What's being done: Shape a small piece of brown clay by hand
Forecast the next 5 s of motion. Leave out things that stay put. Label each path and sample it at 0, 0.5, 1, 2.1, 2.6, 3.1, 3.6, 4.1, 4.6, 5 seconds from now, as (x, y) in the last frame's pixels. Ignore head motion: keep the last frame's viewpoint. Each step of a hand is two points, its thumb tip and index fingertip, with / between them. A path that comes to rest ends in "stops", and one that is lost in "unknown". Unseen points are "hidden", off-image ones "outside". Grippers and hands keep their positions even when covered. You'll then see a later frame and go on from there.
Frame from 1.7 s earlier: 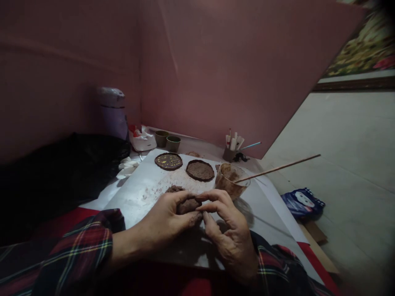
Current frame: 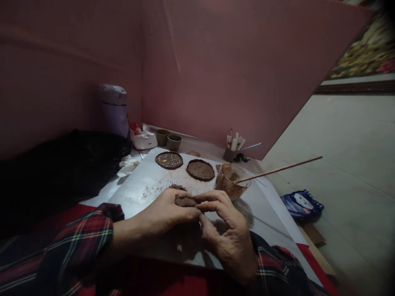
left hand: (205, 216)/(204, 214) (206, 213)/(204, 217) (206, 210)/(206, 213) (201, 207)/(194, 199) (197, 210)/(195, 203) (200, 213)/(196, 204) (206, 210)/(196, 205) (200, 212)/(195, 203) (203, 210)/(196, 204) (199, 210)/(196, 203)
right hand: (203, 211)/(195, 212) (202, 213)/(195, 212) (210, 208)/(197, 209) (205, 204)/(200, 211) (201, 211)/(197, 214) (201, 212)/(200, 219) (209, 201)/(206, 216) (199, 213)/(198, 221) (209, 202)/(205, 214) (201, 210)/(198, 213)

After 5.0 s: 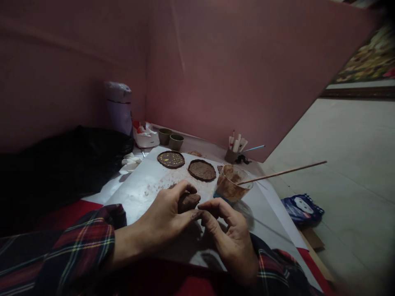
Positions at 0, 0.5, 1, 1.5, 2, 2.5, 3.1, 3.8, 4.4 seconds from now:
left hand: (201, 210)/(198, 203) (201, 214)/(200, 204) (208, 209)/(198, 200) (206, 210)/(200, 206) (207, 203)/(206, 206) (207, 206)/(207, 203) (205, 214)/(205, 205) (201, 217)/(204, 204) (202, 214)/(202, 203)
right hand: (203, 210)/(199, 213) (202, 211)/(200, 221) (209, 208)/(202, 208) (205, 211)/(205, 219) (207, 205)/(205, 219) (204, 205)/(207, 216) (201, 210)/(204, 220) stops

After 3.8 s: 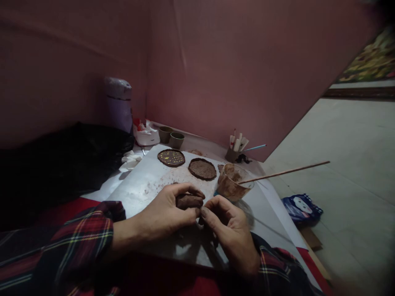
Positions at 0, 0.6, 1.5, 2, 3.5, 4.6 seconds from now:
smooth brown clay lump: (189, 201) (188, 202) (185, 193) (185, 194) (206, 228) (212, 231)
left hand: (202, 216)/(205, 202) (203, 213)/(203, 202) (201, 205)/(199, 194) (203, 203)/(199, 192) (210, 234)/(221, 229) (214, 228)/(228, 224)
right hand: (202, 206)/(205, 218) (200, 209)/(204, 220) (212, 195)/(208, 208) (217, 193)/(212, 210) (236, 192)/(217, 200) (247, 195)/(228, 200)

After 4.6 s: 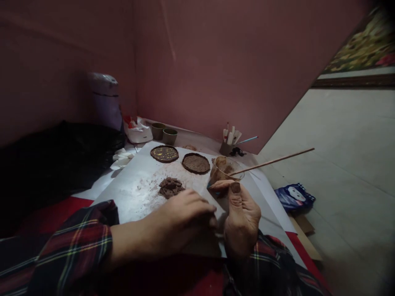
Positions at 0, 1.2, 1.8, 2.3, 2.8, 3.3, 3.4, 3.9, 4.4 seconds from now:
smooth brown clay lump: (201, 222) (198, 202) (201, 192) (195, 195) (188, 200) (184, 198) (184, 199) (183, 194) (179, 190)
left hand: (203, 219)/(216, 214) (200, 201)/(203, 198) (204, 196)/(211, 192) unknown
right hand: (234, 185)/(216, 192) (229, 184)/(216, 191) (232, 186)/(216, 192) (205, 193)/(209, 193) (200, 200)/(202, 201) (191, 200)/(195, 193) (192, 200)/(195, 197) (211, 180)/(203, 184) (204, 184)/(200, 189)

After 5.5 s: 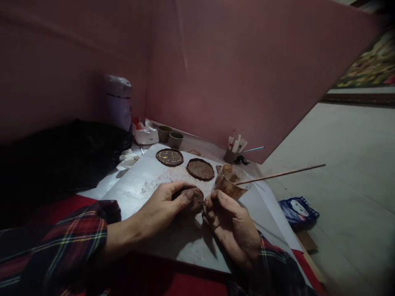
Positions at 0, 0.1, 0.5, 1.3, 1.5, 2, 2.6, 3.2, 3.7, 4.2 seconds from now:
smooth brown clay lump: (191, 201) (192, 202) (191, 199) (190, 200) (191, 199) (190, 200) (191, 196) (198, 195) stops
left hand: (199, 192)/(204, 193) (199, 192)/(204, 193) (199, 191)/(201, 192) (198, 191)/(202, 192) (198, 191)/(201, 192) (198, 191)/(202, 195) (194, 188)/(200, 187) (204, 199)/(202, 183) (196, 205)/(203, 195) (199, 192)/(200, 180)

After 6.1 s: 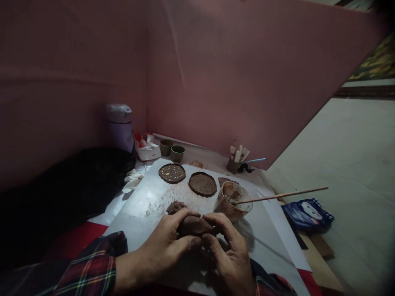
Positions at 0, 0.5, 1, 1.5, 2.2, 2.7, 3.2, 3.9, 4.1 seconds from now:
left hand: (201, 240)/(206, 226) (195, 245)/(198, 240) (195, 241)/(205, 218) (196, 229)/(202, 233) (196, 231)/(195, 240) (197, 237)/(202, 224) (199, 231)/(196, 234) (201, 232)/(201, 229) (201, 230)/(203, 223)
right hand: (206, 233)/(204, 221) (202, 236)/(201, 239) (207, 233)/(203, 236) (205, 235)/(202, 221) (203, 238)/(196, 238) (207, 232)/(199, 232) (205, 233)/(201, 219) (205, 234)/(199, 226) (206, 235)/(201, 225)

